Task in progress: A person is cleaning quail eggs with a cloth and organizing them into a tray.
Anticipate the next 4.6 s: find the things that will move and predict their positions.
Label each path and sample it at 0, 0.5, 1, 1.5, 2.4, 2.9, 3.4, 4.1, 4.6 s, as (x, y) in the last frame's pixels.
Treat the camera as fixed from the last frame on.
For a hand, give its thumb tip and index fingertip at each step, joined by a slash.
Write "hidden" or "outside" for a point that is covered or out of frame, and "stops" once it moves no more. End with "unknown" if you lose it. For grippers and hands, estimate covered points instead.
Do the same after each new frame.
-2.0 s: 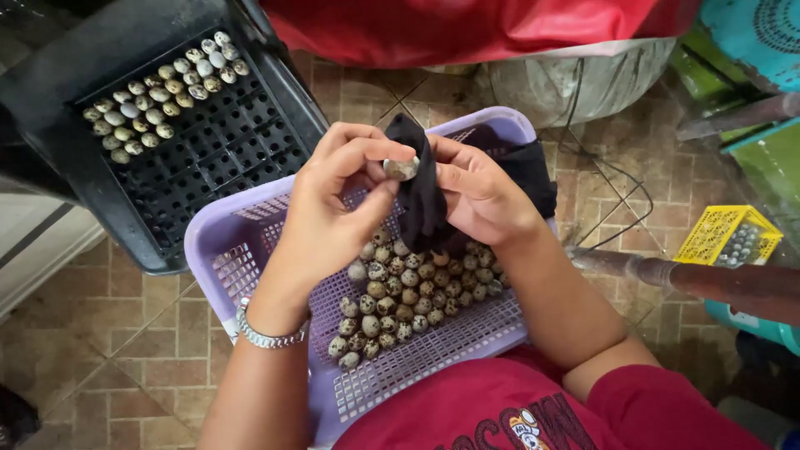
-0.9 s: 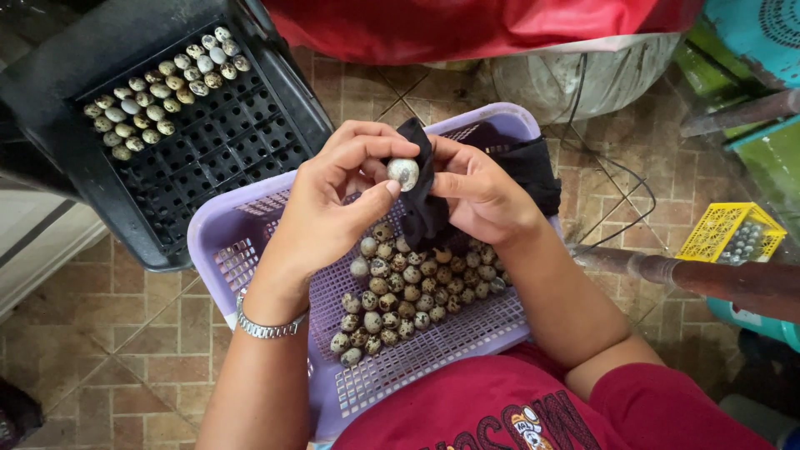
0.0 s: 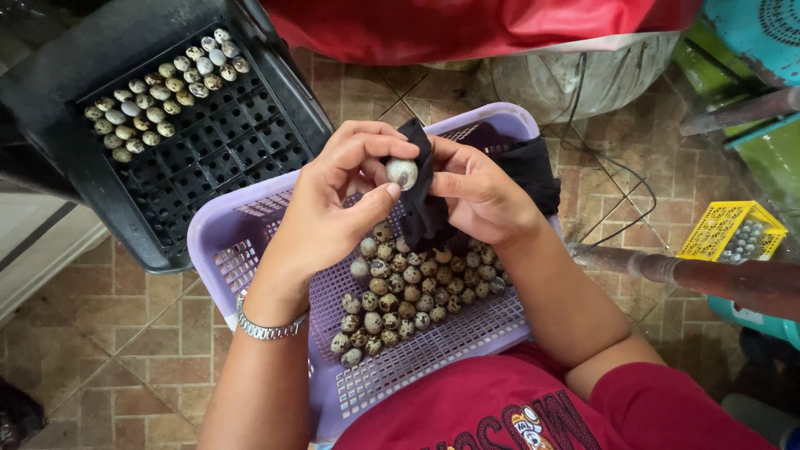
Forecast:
black wiping cloth: (422, 194) (420, 193) (419, 193) (436, 191) (428, 177) (442, 152) stops
left hand: (394, 186)/(415, 156) (392, 188)/(417, 165) (383, 192)/(413, 173) (383, 185)/(405, 149) (405, 182)/(404, 156) (371, 214)/(385, 213) (374, 222)/(393, 219) (380, 230)/(397, 227) (367, 231)/(382, 236)
right hand: (427, 179)/(405, 155) (421, 181)/(399, 156) (419, 184)/(396, 155) (458, 166)/(416, 161) (427, 158)/(421, 146) (462, 124)/(469, 112) stops

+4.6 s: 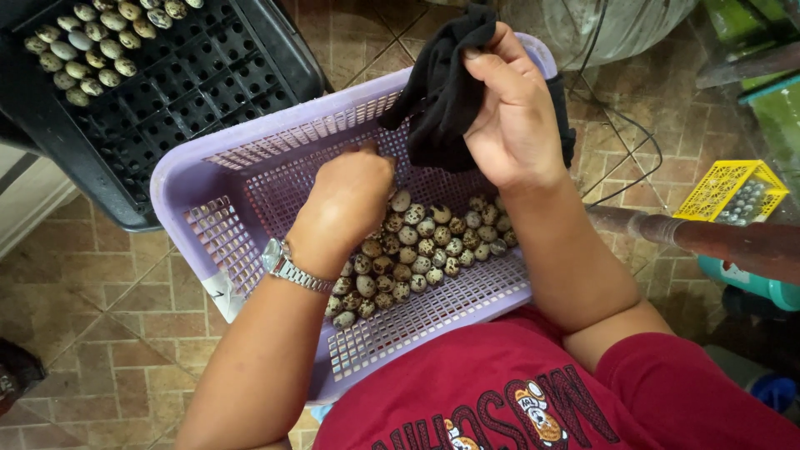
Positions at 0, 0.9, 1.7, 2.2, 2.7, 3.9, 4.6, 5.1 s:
black wiping cloth: (442, 91) (443, 93) (446, 92) (447, 92) (445, 108) (422, 119) (417, 119) (424, 116)
pale speckled quail egg: hidden hidden (396, 153) (401, 118) (391, 87) hidden (398, 87) (398, 94)
left hand: (357, 187)/(373, 192) (374, 187)/(387, 189) (396, 156)/(395, 152) (407, 134)/(424, 99) (389, 110)/(399, 51) (382, 140)/(421, 88) (389, 107)/(406, 69) (392, 108)/(409, 70)
right hand: (468, 60)/(476, 40) (467, 60)/(476, 42) (467, 62)/(476, 42) (466, 58)/(474, 44) (465, 75)/(446, 48) (414, 115)/(420, 88) (415, 115)/(421, 73) (422, 101)/(430, 86)

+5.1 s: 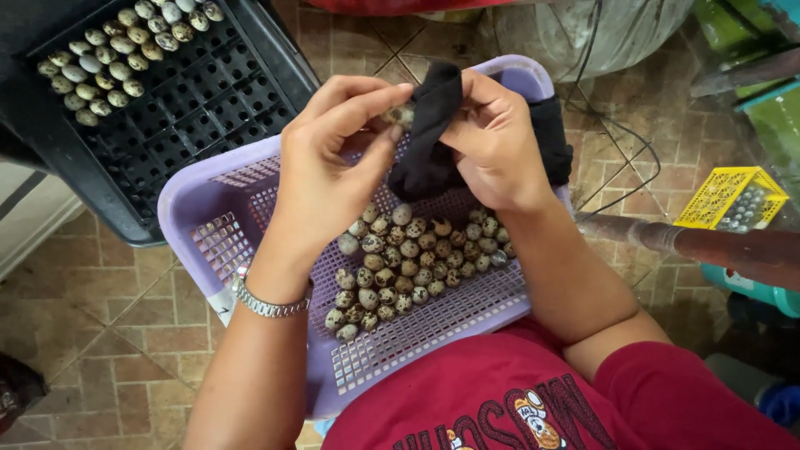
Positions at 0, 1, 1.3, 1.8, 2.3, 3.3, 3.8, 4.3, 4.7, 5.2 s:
black wiping cloth: (426, 134) (427, 136) (427, 134) (426, 134) (426, 140) (441, 140) (418, 150) (438, 143) (449, 137) (441, 146)
pale speckled quail egg: (401, 115) (408, 114) (409, 118) (402, 122) (404, 113) (410, 123) (403, 120) (425, 119) (423, 123) (414, 131)
left hand: (395, 128)/(411, 93) (415, 132)/(400, 107) (407, 141)/(398, 94) (399, 137)/(409, 114) (409, 121)/(395, 106) (422, 143)/(395, 106) (415, 130)/(384, 120) (416, 152)/(420, 107) (429, 143)/(421, 111) (422, 136)/(408, 118)
right hand: (424, 120)/(431, 106) (428, 137)/(425, 96) (426, 126)/(423, 74) (420, 119)/(427, 109) (426, 127)/(432, 101) (432, 114)/(424, 97) (415, 148)/(412, 96) (437, 123)/(442, 106) (449, 104)/(444, 101) (442, 117)/(440, 108)

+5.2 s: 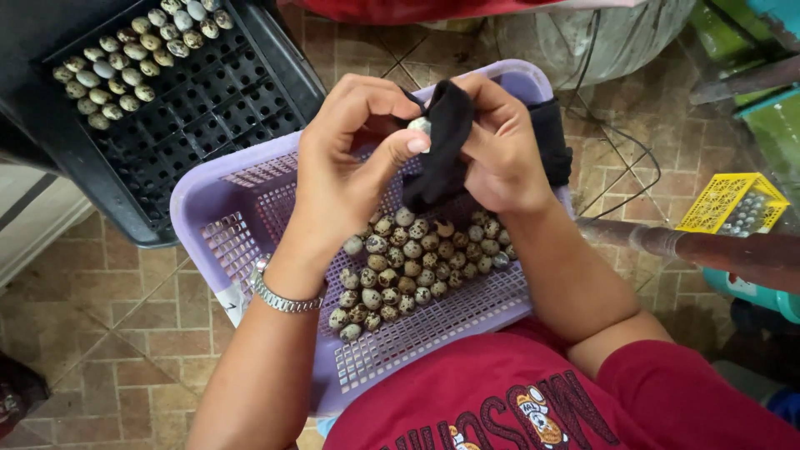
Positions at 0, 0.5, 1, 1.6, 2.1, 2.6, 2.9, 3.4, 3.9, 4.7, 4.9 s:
black wiping cloth: (445, 145) (431, 156) (453, 137) (434, 147) (448, 143) (447, 150) (446, 157) (442, 138) (411, 132) (424, 130) (406, 129)
pale speckled quail egg: (420, 129) (425, 126) (429, 122) (419, 131) (425, 130) (422, 132) (422, 142) (433, 117) (417, 121) (394, 125) hidden
left hand: (428, 133)/(415, 117) (424, 127)/(393, 90) (427, 132)/(420, 108) (433, 140)/(410, 85) (439, 145)/(418, 86) (430, 142)/(406, 93) (447, 171)/(418, 83) (389, 97)/(358, 59) (384, 111)/(403, 129) (410, 130)/(408, 128) (406, 136)/(406, 106)
right hand: (446, 118)/(445, 109) (435, 143)/(420, 103) (452, 108)/(453, 113) (436, 132)/(425, 108) (441, 124)/(431, 106) (440, 133)/(438, 119) (441, 146)/(433, 116) (443, 122)/(440, 100) (417, 134)/(406, 108) (431, 119)/(422, 108) (408, 141)/(397, 102)

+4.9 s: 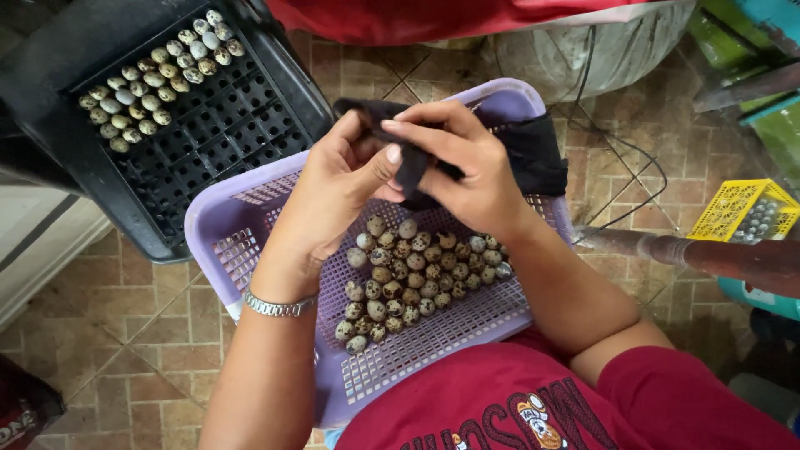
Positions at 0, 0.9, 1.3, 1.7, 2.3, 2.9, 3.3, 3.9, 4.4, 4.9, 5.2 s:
black wiping cloth: (402, 148) (399, 143) (394, 143) (398, 142) (399, 144) (402, 150) (407, 160) (394, 132) (401, 138) (397, 141) (405, 146)
pale speckled quail egg: hidden hidden hidden hidden hidden hidden hidden (367, 153) (377, 150) (385, 147) (388, 150)
left hand: (401, 154)/(402, 126) (399, 157)/(403, 129) (396, 158)/(406, 113) (404, 161)/(408, 128) (399, 153)/(409, 120) (398, 152)/(413, 140) (393, 144)/(422, 149) (386, 153)/(400, 122) (397, 157)/(393, 118) (382, 146)/(378, 104) (402, 146)/(393, 110)
right hand: (405, 158)/(392, 123) (400, 160)/(384, 137) (398, 173)/(381, 144) (418, 168)/(386, 140) (402, 164)/(389, 131) (407, 163)/(390, 133) (411, 163)/(399, 130) (411, 164)/(388, 132) (415, 154)/(393, 119) stops

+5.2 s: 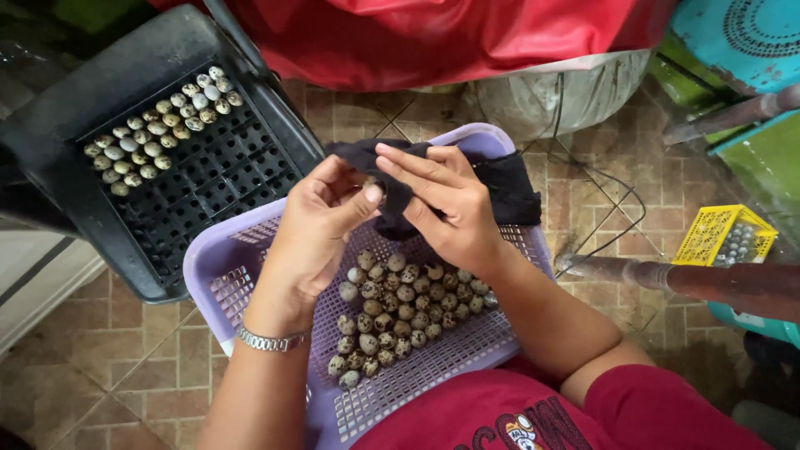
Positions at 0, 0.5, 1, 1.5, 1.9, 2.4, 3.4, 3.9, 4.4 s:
black wiping cloth: (388, 188) (415, 188) (410, 188) (422, 195) (405, 170) (397, 178) (401, 190) stops
pale speckled quail egg: (374, 190) (377, 184) (342, 165) (393, 191) hidden hidden hidden hidden hidden
left hand: (386, 187)/(378, 156) (384, 191)/(376, 149) (367, 181)/(347, 136) (395, 202)/(400, 167) (410, 241)/(415, 228) (382, 246)/(385, 249) outside (130, 188)/(128, 176) (157, 170)/(151, 151)
right hand: (394, 193)/(378, 164) (431, 164)/(411, 151) (426, 162)/(409, 166) (419, 172)/(415, 164) (423, 170)/(407, 141) (414, 165)/(399, 140) (410, 164)/(399, 146) (411, 162)/(403, 151) (415, 160)/(408, 150)

